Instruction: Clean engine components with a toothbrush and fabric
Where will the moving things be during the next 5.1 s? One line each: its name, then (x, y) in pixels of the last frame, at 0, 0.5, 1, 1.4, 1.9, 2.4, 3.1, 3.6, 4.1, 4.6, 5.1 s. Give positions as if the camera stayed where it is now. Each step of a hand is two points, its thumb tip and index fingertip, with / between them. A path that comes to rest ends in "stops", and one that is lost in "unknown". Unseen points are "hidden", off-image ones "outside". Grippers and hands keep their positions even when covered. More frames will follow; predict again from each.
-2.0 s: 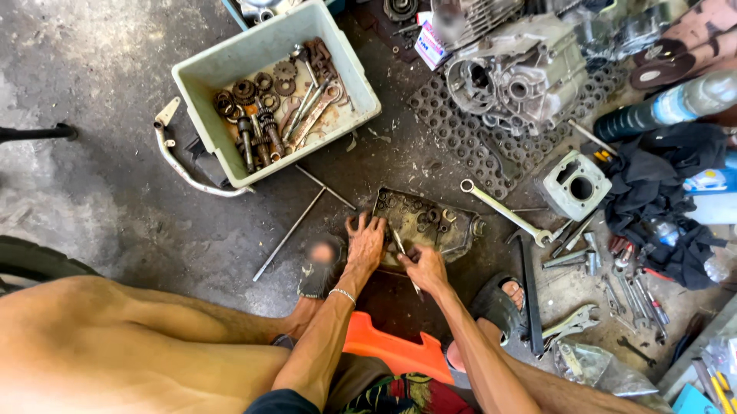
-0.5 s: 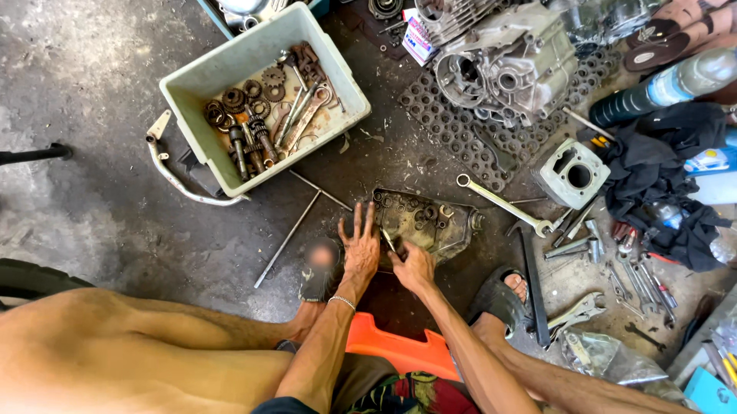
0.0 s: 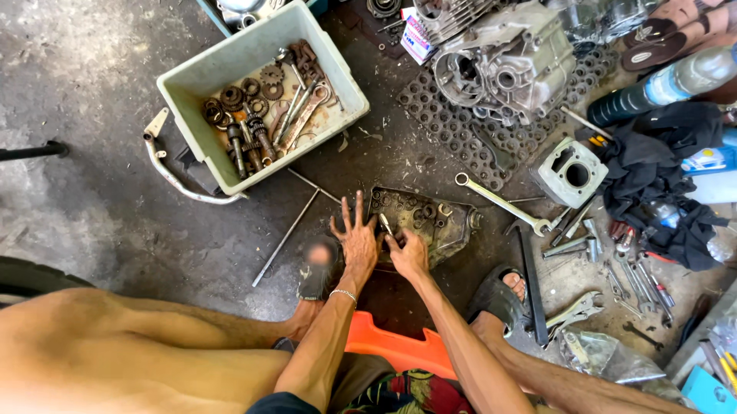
toothbrush: (389, 231) (390, 243) (385, 237) (428, 229) (452, 232) (391, 220) (503, 218) (495, 234) (493, 224) (493, 247) (492, 222)
small metal gear with sleeve: hidden hidden hidden hidden (381, 219) (355, 203) (417, 197) (456, 214) (455, 215) (441, 219) (442, 215)
left hand: (384, 237)/(377, 220) (373, 233)/(372, 222) (377, 238)/(372, 221) (373, 234)/(376, 222) (382, 231)/(376, 223) (370, 208)/(363, 202) (412, 207)/(428, 176) (449, 214)/(467, 197) (456, 229)/(456, 217) (455, 231)/(458, 206) (450, 231)/(445, 205)
right hand: (387, 241)/(393, 247) (388, 245)/(395, 249) (382, 247)/(390, 250) (427, 238)/(433, 236) (459, 239)/(460, 237) (402, 233)/(401, 233) (517, 236)/(497, 217) (513, 243)/(495, 233) (507, 237)/(490, 217) (502, 250)/(483, 257) (509, 230)/(496, 209)

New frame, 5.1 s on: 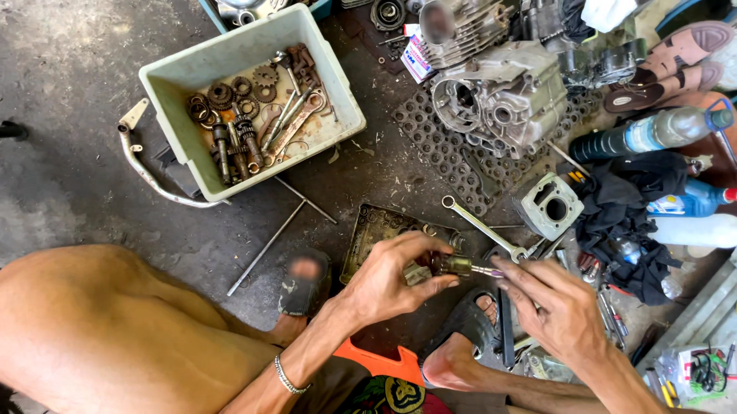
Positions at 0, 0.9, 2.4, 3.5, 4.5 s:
toothbrush: (493, 273) (482, 290) (489, 281) hidden (423, 245)
small metal gear with sleeve: (447, 265) (441, 258) (428, 249) (398, 240) (394, 239)
left hand: (454, 283)/(450, 254) (425, 259)/(443, 248) (430, 268)/(432, 240) (400, 257)/(403, 228) (399, 254)/(397, 227)
right hand: (508, 282)/(498, 260) (495, 302)/(471, 321) (507, 297)/(493, 282) (392, 264)/(392, 265) (419, 262)/(418, 259)

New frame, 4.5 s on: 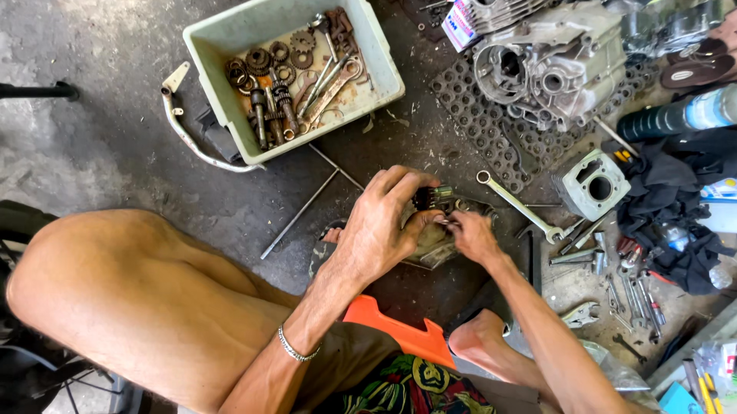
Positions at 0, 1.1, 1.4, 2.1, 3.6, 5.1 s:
toothbrush: (449, 222) (545, 231) (528, 234) (564, 212) (516, 227) (490, 246)
small metal gear with sleeve: (432, 199) (469, 222) (470, 218) (472, 224) (467, 212) (464, 228)
left hand: (436, 215)/(435, 186) (465, 237)/(477, 193) (467, 238)/(476, 199) (462, 237)/(467, 204) (471, 242)/(455, 221) (473, 256)/(460, 211)
right hand: (444, 239)/(444, 236) (549, 243)/(544, 233) (541, 246)/(539, 236) (560, 225)/(562, 216) (555, 221)/(557, 211) (527, 240)/(523, 225)

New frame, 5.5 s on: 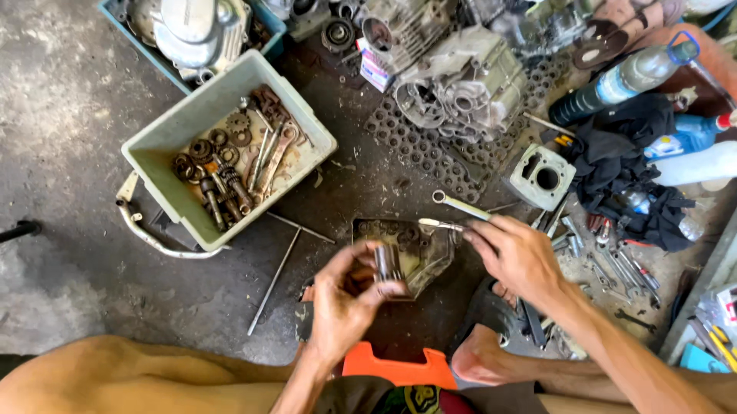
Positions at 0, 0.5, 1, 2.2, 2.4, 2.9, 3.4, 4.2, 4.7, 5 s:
toothbrush: (454, 228) hidden hidden (440, 294) (456, 270) (460, 279) (452, 290) (468, 271) (440, 294) (433, 274)
small metal gear with sleeve: (388, 266) (360, 246) (362, 246) (416, 278) (417, 280) (421, 280) (411, 285) (414, 284) (353, 245) (352, 245)
left hand: (406, 288)/(384, 248) (379, 265)/(351, 228) (378, 260)/(350, 223) (417, 299)/(418, 259) (411, 295)/(421, 264) (428, 295)/(422, 264) (417, 296)/(409, 266) (407, 288)/(410, 266) (364, 261)/(348, 232) (363, 253)/(356, 229)
right hand: (465, 244)/(464, 231) (406, 251)/(407, 251) (394, 270)/(400, 269) (470, 271)/(465, 262) (475, 266)/(472, 253) (478, 262)/(474, 250) (471, 278)/(464, 269) (482, 264)/(476, 248) (450, 301)/(454, 299) (432, 278)/(438, 274)

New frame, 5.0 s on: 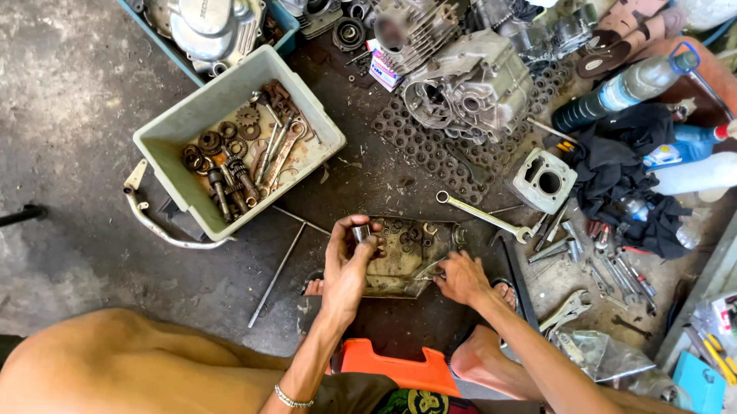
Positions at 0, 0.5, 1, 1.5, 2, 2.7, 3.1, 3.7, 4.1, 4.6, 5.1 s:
toothbrush: (436, 270) (431, 257) stops
small metal gear with sleeve: (362, 236) (366, 235) (376, 207) (417, 208) (516, 134) (493, 125) (490, 111) (467, 129) (476, 128) (455, 118) (472, 120)
small gray-brown fabric scrap: (405, 183) (407, 184) (448, 161) (488, 218) (605, 145) (554, 125) (623, 106) (655, 95) (635, 97) (636, 121) (607, 104)
left hand: (373, 244)/(366, 220) (352, 215)/(370, 211) (396, 199)/(396, 195) (457, 194)/(454, 200) (521, 162)/(541, 74) (498, 151)/(501, 81) (508, 152)/(498, 80) (492, 126)/(490, 125) (494, 131)/(488, 120) (478, 129)/(466, 112) (489, 121)/(481, 137)
right hand: (434, 276)/(440, 272) (412, 189)/(412, 180) (456, 158)/(460, 161) (468, 204)/(461, 188) (516, 130)/(510, 116) (501, 149)/(498, 118) (513, 143)/(528, 102) (524, 141)/(532, 92) (513, 145)/(539, 78) (491, 144)/(540, 58) (524, 132)/(499, 121)

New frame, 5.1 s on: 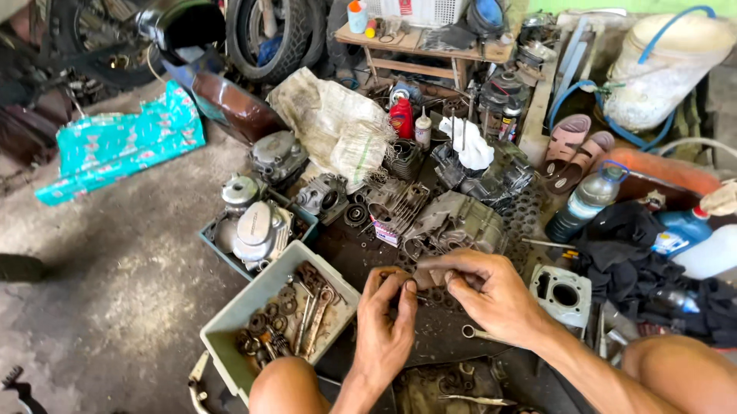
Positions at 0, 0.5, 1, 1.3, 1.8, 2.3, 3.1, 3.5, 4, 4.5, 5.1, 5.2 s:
small metal gear with sleeve: (403, 283) (407, 277) (418, 280) (418, 287) (412, 291) (410, 290) (405, 294) (422, 320) (410, 296) (398, 294) stops
small gray-brown fabric scrap: (430, 276) (420, 268) (440, 264) (440, 271) (430, 288) (426, 291) (423, 299) (422, 297) (422, 295) (417, 293) (411, 297) (408, 298)
left hand: (409, 283)/(417, 290) (407, 293)/(402, 261) (413, 294)/(407, 267) (416, 297)/(411, 273) (416, 306)/(410, 279) (407, 306)/(403, 281) (409, 309)/(406, 288) (416, 325)/(408, 300) (413, 311)/(407, 289) (402, 309)/(392, 285) (404, 311)/(398, 294) (403, 311)/(399, 298)
right hand: (448, 279)/(426, 277) (431, 282)/(421, 254) (452, 276)/(426, 251) (440, 285)/(435, 266) (432, 304)/(421, 281) (424, 320)/(418, 304) (418, 314)/(413, 294) (424, 298)/(418, 302) (426, 319)/(422, 301) (413, 311)/(407, 276) (422, 312)/(414, 286) (418, 316)/(408, 302)

